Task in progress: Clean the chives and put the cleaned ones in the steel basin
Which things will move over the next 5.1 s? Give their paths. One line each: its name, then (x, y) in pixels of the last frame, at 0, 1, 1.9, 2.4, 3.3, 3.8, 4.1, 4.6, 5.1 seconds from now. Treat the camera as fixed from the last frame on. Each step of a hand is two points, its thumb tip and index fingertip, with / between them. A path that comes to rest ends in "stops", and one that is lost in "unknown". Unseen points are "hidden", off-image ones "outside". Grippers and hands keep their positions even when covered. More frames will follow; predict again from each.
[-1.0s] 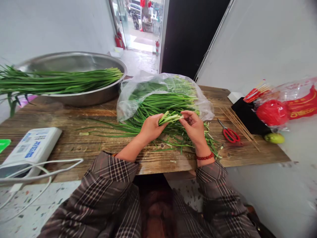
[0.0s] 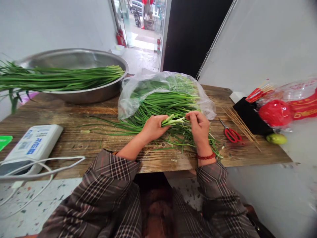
bunch of green chives: (165, 122) (158, 113) (164, 118) (164, 118) (164, 119) (165, 119) (165, 119) (165, 119) (163, 117)
left hand: (170, 125)/(169, 127) (165, 114)/(166, 113) (169, 121)/(168, 123) (170, 121)/(168, 124) (169, 121)/(167, 123) (169, 121)/(166, 124) (169, 121)/(165, 125) (170, 122)/(168, 123) (168, 120)/(164, 123)
right hand: (193, 114)/(186, 117) (182, 119)/(181, 119) (182, 116)/(178, 119) (176, 121)/(175, 122) (181, 117)/(180, 116) (176, 122)/(177, 118) (176, 122)/(176, 121) (177, 122)/(176, 124) (180, 117)/(182, 115)

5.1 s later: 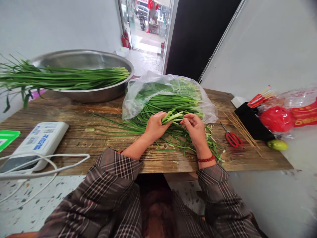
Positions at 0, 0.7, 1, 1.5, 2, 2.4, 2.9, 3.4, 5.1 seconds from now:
bunch of green chives: (166, 118) (168, 121) (168, 120) (167, 119) (167, 120) (168, 121) (154, 110) (156, 111) (159, 113)
left hand: (171, 121)/(167, 124) (172, 124)/(167, 126) (173, 124)/(169, 124) (173, 122)/(170, 125) (172, 121)/(171, 123) (171, 124)/(169, 127) (163, 109)/(161, 111) (163, 111)/(162, 112) (165, 115)/(164, 117)
right hand: (183, 119)/(184, 118) (180, 123)/(184, 117) (181, 122)/(185, 116) (191, 120)/(189, 117) (185, 120)/(183, 120) (185, 119)/(182, 122) (176, 124)/(174, 123) (185, 119)/(183, 120) (189, 119)/(185, 121)

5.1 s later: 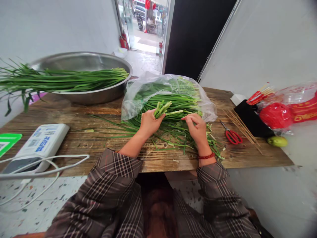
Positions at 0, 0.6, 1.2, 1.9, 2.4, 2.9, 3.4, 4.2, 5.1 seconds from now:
bunch of green chives: (158, 112) (152, 109) (166, 118) (166, 117) (158, 110) (165, 118) (163, 115) (170, 124) hidden
left hand: (164, 114)/(164, 117) (162, 109)/(161, 111) (170, 121)/(167, 124) (170, 119)/(169, 117) (164, 112)/(161, 109) (169, 120)/(167, 121) (166, 117)/(164, 119) (171, 128)/(174, 122) unknown
right hand: (188, 118)/(184, 120) (181, 119)/(178, 117) (178, 121)/(177, 121) (199, 112)/(193, 120) (177, 126)/(180, 129) (180, 122)/(179, 123) (193, 116)/(189, 115) (183, 120)/(182, 120) (175, 125)/(172, 123)

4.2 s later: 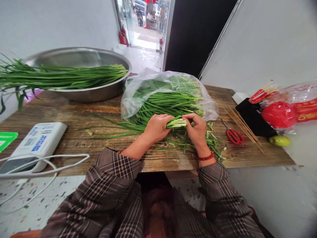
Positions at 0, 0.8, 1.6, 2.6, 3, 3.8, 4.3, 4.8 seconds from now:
bunch of green chives: (171, 123) hidden (162, 113) (169, 123) (162, 115) (151, 109) (152, 108) (165, 116)
right hand: (184, 118)/(182, 119) (176, 124)/(173, 122) (194, 118)/(193, 117) (204, 114)/(199, 121) (193, 118)/(192, 117) (207, 96)/(202, 102) (194, 101)/(192, 107) (185, 107)/(184, 109)

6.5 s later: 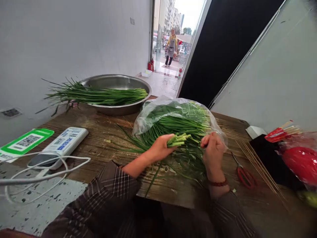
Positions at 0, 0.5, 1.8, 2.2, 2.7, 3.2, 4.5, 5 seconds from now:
bunch of green chives: (173, 141) (170, 145) (302, 141) outside (284, 136) (290, 151) hidden (294, 149)
left hand: (179, 148)/(177, 148) (176, 147)/(178, 144) (158, 126)/(159, 117) (167, 119)/(172, 114) (161, 119)/(165, 111) (192, 146)/(194, 140) (167, 139)/(167, 137) (170, 139)/(175, 139)
right hand: (210, 134)/(202, 145) (165, 154)/(172, 132) unknown

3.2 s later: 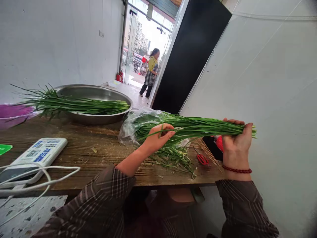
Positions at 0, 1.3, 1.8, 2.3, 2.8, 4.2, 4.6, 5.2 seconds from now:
bunch of green chives: (206, 127) hidden (214, 132) (215, 139) (181, 142) (87, 107) (91, 105) (91, 105)
left hand: (174, 133)/(174, 131) (155, 137)/(155, 136) (158, 136)/(160, 136) (160, 139)/(161, 138) (197, 153)/(196, 141) (115, 113)/(109, 103) (128, 105)/(125, 94) (158, 136)/(160, 128)

